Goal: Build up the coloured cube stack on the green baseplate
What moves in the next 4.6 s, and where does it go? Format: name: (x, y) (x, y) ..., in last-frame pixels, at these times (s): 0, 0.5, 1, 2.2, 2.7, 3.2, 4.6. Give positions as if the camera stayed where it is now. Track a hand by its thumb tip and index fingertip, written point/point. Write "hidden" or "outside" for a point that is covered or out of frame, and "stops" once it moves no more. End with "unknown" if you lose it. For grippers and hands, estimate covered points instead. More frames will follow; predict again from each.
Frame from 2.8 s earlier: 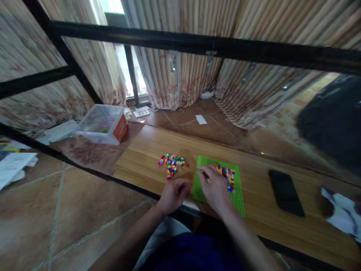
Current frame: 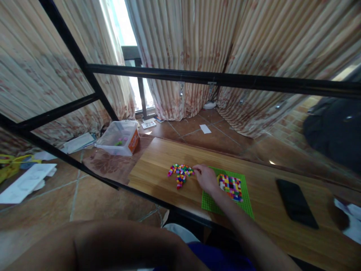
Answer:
small dark cube: hidden hidden (188, 167) (240, 182) (240, 184) (243, 182) (238, 177)
right hand: (195, 170)/(191, 171) (189, 169)/(187, 170) (189, 168)/(185, 169) (246, 194)/(236, 181) (244, 195)/(235, 181) (245, 185)/(239, 180) (236, 178)/(236, 179)

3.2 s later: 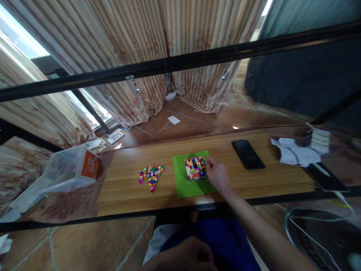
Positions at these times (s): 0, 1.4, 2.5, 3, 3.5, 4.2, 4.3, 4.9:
left hand: outside (217, 266)/(207, 269) outside (215, 268)/(206, 270) (208, 249)/(204, 252) (191, 189)/(187, 177) (188, 188)/(186, 178) (141, 188)/(141, 182)
right hand: (207, 161)/(203, 158) (198, 159)/(199, 159) (203, 160)/(200, 161) (201, 159)/(199, 162) (198, 160)/(199, 162) (207, 176)/(208, 175) (207, 178)/(207, 175) (164, 173)/(163, 173)

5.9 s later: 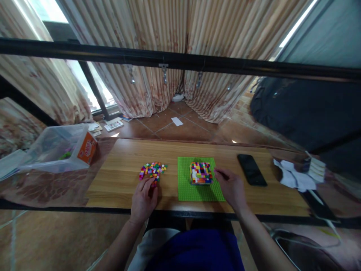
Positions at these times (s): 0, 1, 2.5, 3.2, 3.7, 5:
small green cube: (167, 166) (167, 166) (166, 167) (214, 171) (211, 168) hidden
right hand: (215, 173)/(213, 172) (210, 165)/(210, 164) (168, 167)/(164, 169) (215, 174)/(213, 172) (212, 171)/(210, 168) (214, 166)/(213, 167)

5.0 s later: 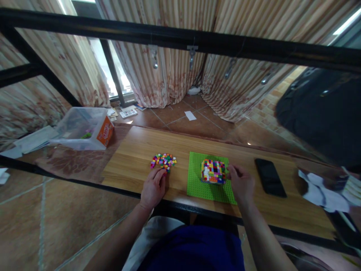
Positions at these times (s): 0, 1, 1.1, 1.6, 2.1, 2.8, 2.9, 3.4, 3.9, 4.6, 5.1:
small dark green cube: hidden (169, 172) (175, 176) (228, 178) (225, 172) (225, 169) (224, 169) hidden hidden hidden hidden
small blue cube: hidden hidden hidden hidden hidden hidden hidden hidden (175, 166) (178, 170) (226, 174)
right hand: (229, 165)/(227, 166) (172, 174)/(169, 174) (175, 177)/(173, 178) (228, 178)/(228, 177) (227, 172)/(225, 171) (226, 166)/(224, 167) (226, 167)/(224, 167) (227, 167)/(224, 167) (179, 169)/(177, 169) (179, 170)/(177, 172) (227, 174)/(225, 174)

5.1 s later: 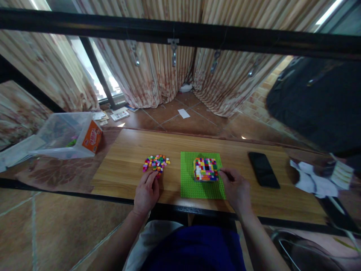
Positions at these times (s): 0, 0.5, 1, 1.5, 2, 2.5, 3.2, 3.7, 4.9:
small yellow cube: (169, 163) (169, 163) (169, 163) (169, 163) (169, 163) (169, 163) (170, 170) (220, 173) (218, 165)
right hand: (220, 172)/(219, 172) (216, 171)/(215, 169) (216, 169)/(216, 168) (214, 169)/(216, 167) (220, 165)/(222, 164) (174, 167)/(172, 165) (172, 170)/(170, 171) (220, 174)/(220, 173) (219, 166)/(217, 165)

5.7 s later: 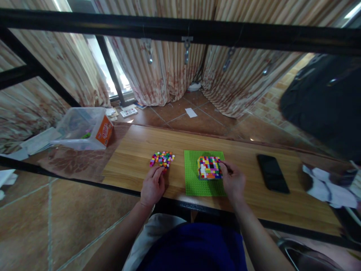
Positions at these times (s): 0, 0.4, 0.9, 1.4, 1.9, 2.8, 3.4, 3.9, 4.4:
small white cube: (174, 157) (174, 157) (174, 157) (173, 160) (217, 174) (221, 170) (220, 170) (220, 171) hidden
right hand: (221, 163)/(219, 162) (226, 168)/(223, 164) (178, 160)/(173, 155) (174, 160)/(171, 162) (217, 176)/(215, 174) (222, 171)/(220, 168) (220, 168)/(223, 166) (221, 168)/(224, 166) (182, 178)/(177, 176)

